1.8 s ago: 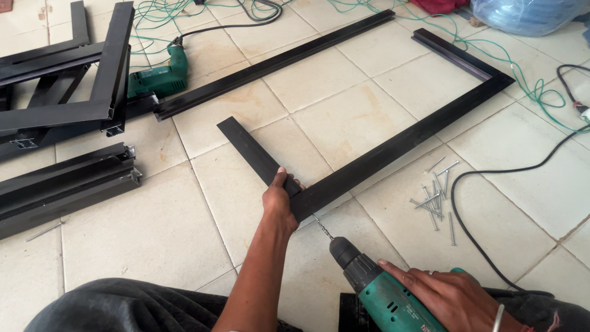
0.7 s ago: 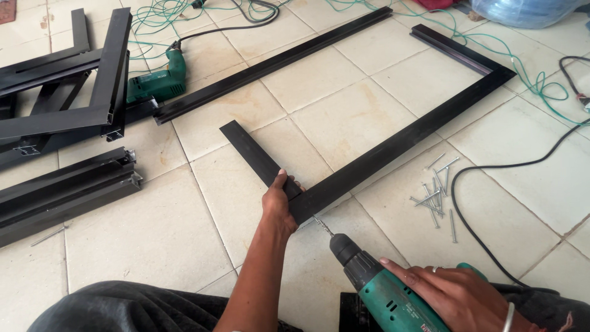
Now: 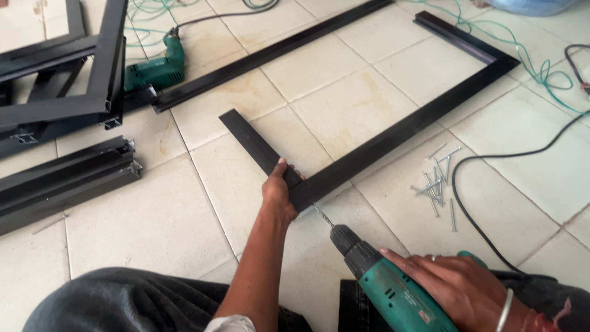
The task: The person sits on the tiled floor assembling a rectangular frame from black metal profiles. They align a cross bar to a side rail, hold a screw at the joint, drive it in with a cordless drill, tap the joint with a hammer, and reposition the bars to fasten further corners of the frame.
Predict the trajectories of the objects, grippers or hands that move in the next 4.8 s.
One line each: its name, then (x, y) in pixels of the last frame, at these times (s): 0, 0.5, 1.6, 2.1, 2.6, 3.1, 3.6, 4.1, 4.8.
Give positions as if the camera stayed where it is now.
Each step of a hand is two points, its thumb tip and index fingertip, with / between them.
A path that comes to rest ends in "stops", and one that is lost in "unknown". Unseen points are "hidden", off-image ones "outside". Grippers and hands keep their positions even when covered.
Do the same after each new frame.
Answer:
green drill with black chuck: (389, 286) (385, 288) (381, 287) (379, 285) (377, 283) (376, 282) (424, 277) (497, 212) (505, 207)
right hand: (409, 301)/(385, 242) (400, 300)/(383, 245) (399, 296)/(378, 241) (396, 298)/(375, 239) (394, 296)/(374, 237) (399, 295)/(375, 241) (462, 293)/(426, 235) (544, 233)/(510, 180) (451, 222)/(457, 223)

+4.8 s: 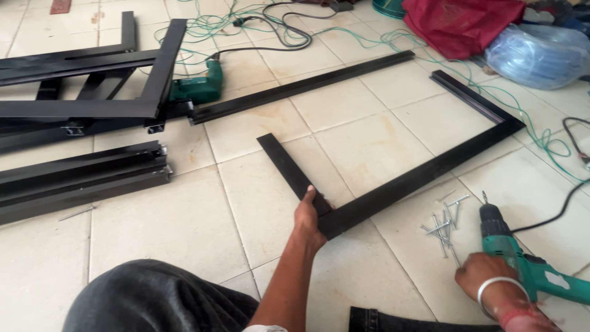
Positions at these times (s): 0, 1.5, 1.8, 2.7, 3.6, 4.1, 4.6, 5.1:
black U-shaped metal frame: (424, 174) (429, 175) (431, 172) (416, 174) (408, 173) stops
long silver screw: (455, 255) (345, 244) (345, 244) (346, 237) (385, 262) (390, 265) (382, 261) (374, 256)
left hand: (312, 183)/(323, 193) (317, 185)/(339, 195) (311, 193)/(345, 198) (312, 192)/(347, 198) (314, 189)/(348, 201) (314, 189)/(347, 205) stops
right hand: (458, 266)/(463, 269) (353, 248)/(360, 242) (358, 250)/(364, 245) (365, 251)/(373, 248) (404, 267)/(393, 275) (405, 280)/(401, 282) (398, 281)/(391, 283) (391, 274)/(400, 266)

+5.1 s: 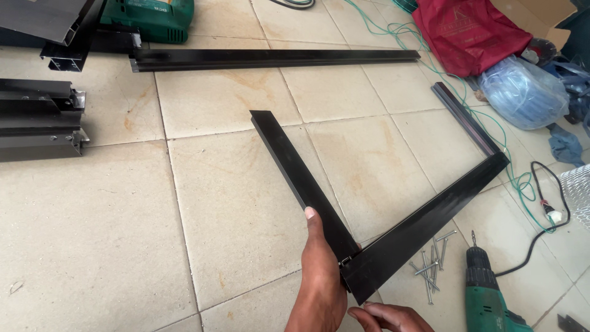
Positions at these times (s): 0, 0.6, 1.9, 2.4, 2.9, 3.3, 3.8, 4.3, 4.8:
black U-shaped metal frame: (431, 218) (447, 215) (457, 221) (462, 222) (461, 221) (458, 217) (450, 210) stops
green drill with black chuck: (486, 301) (486, 301) (486, 301) (486, 301) (486, 301) (486, 301) (479, 318) outside outside
long silver screw: (362, 307) (347, 302) (350, 304) (335, 298) (333, 294) (337, 292) (316, 270) (311, 260) (334, 289)
left hand: (306, 212)/(335, 237) (297, 209)/(340, 226) (286, 215)/(321, 226) (294, 215)/(326, 229) (289, 218)/(322, 226) (287, 208)/(319, 221) (282, 189)/(309, 202) (279, 175)/(310, 196) (276, 178)/(307, 200)
right hand: (364, 313)/(376, 306) (343, 304)/(351, 296) (355, 310)/(354, 311) (340, 295)/(331, 312) (341, 294)/(325, 311) outside/(478, 289) outside/(498, 275) outside/(435, 327) outside

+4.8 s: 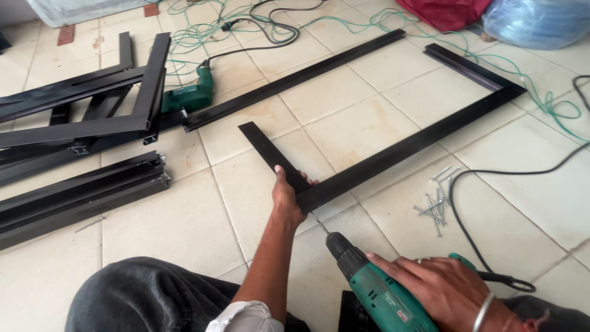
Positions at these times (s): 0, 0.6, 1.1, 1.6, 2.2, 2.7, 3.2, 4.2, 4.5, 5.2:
green drill with black chuck: (380, 289) (381, 292) (375, 294) (374, 293) (371, 290) (368, 288) (366, 285) (369, 289) (370, 288) (361, 279)
left hand: (275, 164)/(300, 172) (277, 164)/(301, 174) (280, 166)/(299, 174) (280, 165)/(299, 173) (281, 166)/(300, 174) (283, 168)/(301, 175) (284, 168)/(302, 174) (286, 168)/(304, 175) (289, 169)/(306, 175) (284, 171)/(303, 176)
right hand: (393, 305)/(375, 248) (396, 300)/(370, 245) (388, 302)/(365, 248) (388, 303)/(365, 247) (380, 302)/(363, 244) (375, 304)/(360, 241) (382, 291)/(357, 239) (385, 284)/(355, 242) (388, 284)/(355, 242) (377, 289)/(357, 241)

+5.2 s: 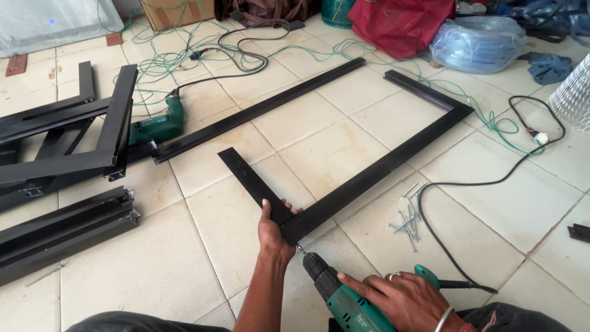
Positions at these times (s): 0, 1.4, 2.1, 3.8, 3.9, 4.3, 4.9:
green drill with black chuck: (349, 305) (352, 315) (391, 283) (397, 279) stops
small metal hammer: hidden hidden hidden hidden hidden (313, 229) (296, 225)
left hand: (263, 200)/(283, 203) (268, 201)/(282, 198) (281, 210)/(263, 230) (274, 232)/(284, 212) stops
right hand: (366, 314)/(342, 267) (374, 310)/(339, 276) (411, 274)/(369, 247) unknown

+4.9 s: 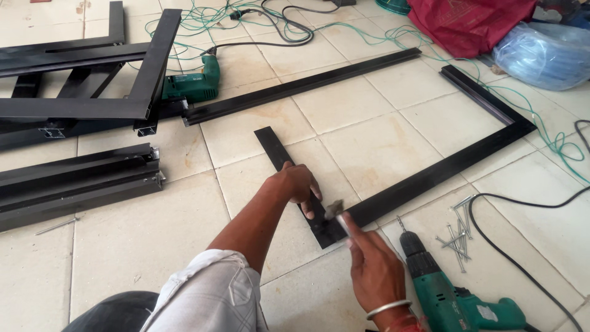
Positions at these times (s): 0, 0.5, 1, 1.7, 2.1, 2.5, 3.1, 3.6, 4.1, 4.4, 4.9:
black U-shaped metal frame: (433, 176) (431, 177) (431, 176) (438, 176) (440, 175) (443, 172) (438, 164) (440, 165) stops
green drill with black chuck: (441, 296) (441, 296) (441, 296) (441, 296) (441, 296) (437, 299) (403, 313) (406, 311) stops
left hand: (305, 220)/(319, 198) (305, 219)/(317, 197) (305, 220)/(318, 198) (320, 195)/(280, 190) (318, 187)/(288, 183) (308, 179)/(317, 186) (293, 162)/(313, 170) stops
right hand: (351, 243)/(344, 211) (346, 245)/(337, 213) (360, 241)/(355, 216) (530, 326)/(538, 287) outside/(502, 280) (457, 330)/(437, 258) (417, 329)/(405, 271) outside/(399, 262) stops

